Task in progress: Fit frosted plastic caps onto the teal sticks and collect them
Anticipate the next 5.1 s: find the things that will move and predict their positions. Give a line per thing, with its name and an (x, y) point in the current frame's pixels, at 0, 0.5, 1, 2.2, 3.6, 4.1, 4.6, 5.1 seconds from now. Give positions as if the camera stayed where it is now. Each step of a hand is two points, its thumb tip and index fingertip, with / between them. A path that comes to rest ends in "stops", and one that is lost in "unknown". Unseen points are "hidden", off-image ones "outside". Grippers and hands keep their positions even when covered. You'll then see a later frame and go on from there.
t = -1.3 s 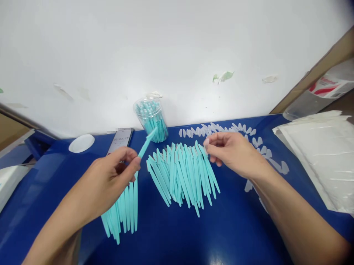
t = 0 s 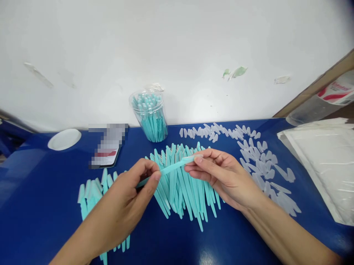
teal plastic stick: (167, 169) (164, 169) (166, 168) (77, 208) (90, 207) (90, 207) hidden hidden
frosted plastic cap: (196, 156) (193, 158) (195, 158) (81, 186) (95, 185) (95, 185) hidden hidden
teal plastic stick: hidden hidden hidden (157, 193) (157, 193) (154, 189) (166, 173) (157, 164)
frosted plastic cap: hidden hidden hidden hidden (219, 148) (221, 142) (203, 153) (194, 154)
left hand: (160, 171)/(156, 183) (158, 174)/(164, 169) (151, 176)/(171, 164) (75, 217)/(74, 214) (153, 184)/(145, 189) (153, 183)/(146, 193) (159, 171)/(157, 169) (155, 167)/(155, 168)
right hand: (197, 157)/(195, 159) (198, 156)/(196, 158) (199, 156)/(198, 158) (217, 150)/(211, 146) (226, 150)/(222, 152) (220, 149)/(213, 138) (208, 147)/(209, 151) (200, 151)/(199, 155)

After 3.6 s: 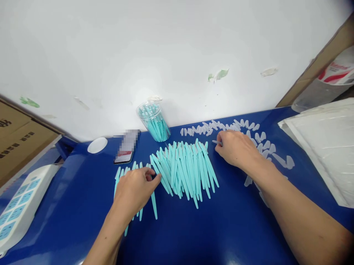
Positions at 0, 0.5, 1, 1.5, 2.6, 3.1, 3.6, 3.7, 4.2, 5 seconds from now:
teal plastic stick: (159, 175) (157, 174) (156, 155) (154, 153) (153, 154) (158, 160) (121, 185) (124, 185) hidden hidden
frosted plastic cap: (216, 142) (211, 135) (191, 145) (185, 146) (183, 149) (179, 156) (129, 170) (131, 170) hidden hidden
teal plastic stick: hidden hidden (154, 176) (154, 176) (154, 176) (154, 176) (154, 176) (154, 176) (154, 176) (147, 146)
frosted plastic cap: hidden hidden hidden hidden hidden hidden hidden hidden (214, 144) (202, 140)
left hand: (159, 173)/(154, 179) (158, 172)/(154, 181) (157, 158)/(158, 159) (156, 158)/(159, 161) (156, 160)/(157, 161) (165, 165)/(167, 172) (121, 194)/(117, 194) (125, 194)/(120, 196) (150, 181)/(145, 187) (144, 150)/(144, 153)
right hand: (222, 143)/(219, 145) (210, 141)/(205, 133) (193, 139)/(196, 143) (188, 143)/(190, 147) (186, 144)/(188, 150) (181, 153)/(183, 158) (214, 140)/(208, 136) (215, 141)/(209, 138) (217, 145)/(215, 146) (207, 141)/(203, 143)

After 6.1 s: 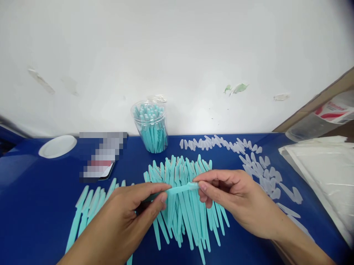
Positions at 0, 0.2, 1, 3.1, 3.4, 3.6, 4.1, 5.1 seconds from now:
teal plastic stick: (169, 192) (165, 180) (163, 179) (78, 234) hidden hidden hidden hidden
frosted plastic cap: (195, 185) (201, 179) (199, 180) (99, 202) hidden hidden hidden hidden
teal plastic stick: hidden hidden hidden (154, 210) (154, 210) (154, 210) (154, 210) (155, 201)
left hand: (167, 194)/(172, 191) (155, 192)/(162, 181) (153, 189)/(165, 173) (80, 248)/(83, 225) (101, 235)/(100, 225) (156, 208)/(146, 218) (163, 201)/(150, 215) (162, 194)/(149, 212)
right hand: (199, 184)/(189, 183) (205, 177)/(197, 178) (205, 178)/(199, 185) (215, 161)/(214, 167) (247, 157)/(247, 161) (247, 169)/(252, 172) (246, 177)/(249, 181) (237, 164)/(235, 167)

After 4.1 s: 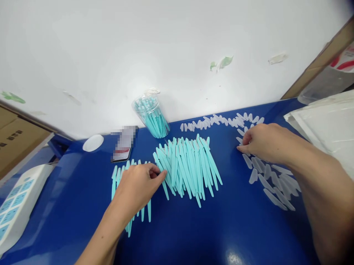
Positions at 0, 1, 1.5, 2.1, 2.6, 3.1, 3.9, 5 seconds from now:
teal plastic stick: (161, 175) (161, 170) (153, 151) (160, 156) (163, 160) (160, 155) (163, 163) hidden
frosted plastic cap: hidden (225, 133) (203, 145) (186, 147) (181, 154) (187, 146) (180, 152) hidden
left hand: (167, 170)/(160, 181) (166, 165)/(158, 178) (152, 152)/(151, 153) (152, 159)/(157, 155) (162, 160)/(166, 157) (154, 157)/(158, 156) (154, 170)/(154, 173) (169, 169)/(161, 184)
right hand: (243, 148)/(246, 151) (227, 136)/(227, 138) (203, 137)/(203, 136) (190, 143)/(193, 142) (183, 154)/(186, 153) (191, 142)/(194, 142) (187, 149)/(188, 144) (239, 140)/(239, 141)

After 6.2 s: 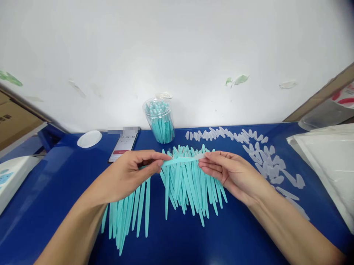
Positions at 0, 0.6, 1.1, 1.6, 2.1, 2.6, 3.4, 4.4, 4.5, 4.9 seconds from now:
teal plastic stick: (170, 162) (167, 164) (168, 165) (171, 167) (165, 169) (165, 170) (116, 180) hidden hidden hidden
frosted plastic cap: (200, 156) (197, 157) (195, 159) (193, 159) (193, 161) (191, 163) (123, 160) hidden hidden hidden
teal plastic stick: (167, 192) (167, 192) (167, 192) (167, 192) (167, 192) (167, 192) (167, 192) (169, 186) (168, 186) (170, 163)
left hand: (165, 163)/(168, 160) (162, 166)/(166, 163) (163, 168)/(168, 164) (172, 172)/(181, 164) (158, 169)/(159, 175) (158, 171)/(161, 173) (120, 182)/(112, 181) (173, 185)/(163, 199) (170, 183)/(162, 199) (167, 167)/(163, 174)
right hand: (203, 152)/(204, 156) (200, 154)/(201, 157) (199, 154)/(200, 162) (197, 156)/(197, 160) (198, 156)/(198, 162) (196, 157)/(197, 164) (221, 151)/(226, 157) (248, 172)/(252, 176) unknown

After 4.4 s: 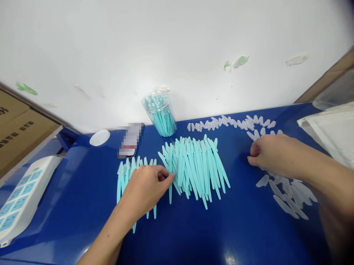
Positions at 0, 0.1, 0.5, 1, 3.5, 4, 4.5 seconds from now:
teal plastic stick: (171, 174) (170, 175) (170, 153) (169, 158) hidden hidden hidden
frosted plastic cap: hidden hidden (229, 146) (206, 144) hidden hidden hidden
teal plastic stick: hidden hidden hidden hidden (169, 174) (166, 166) (162, 167)
left hand: (176, 174)/(167, 187) (173, 173)/(167, 187) (168, 157)/(165, 164) (168, 160)/(165, 167) (168, 167)/(162, 170) (162, 162)/(159, 165) (164, 157)/(158, 163)

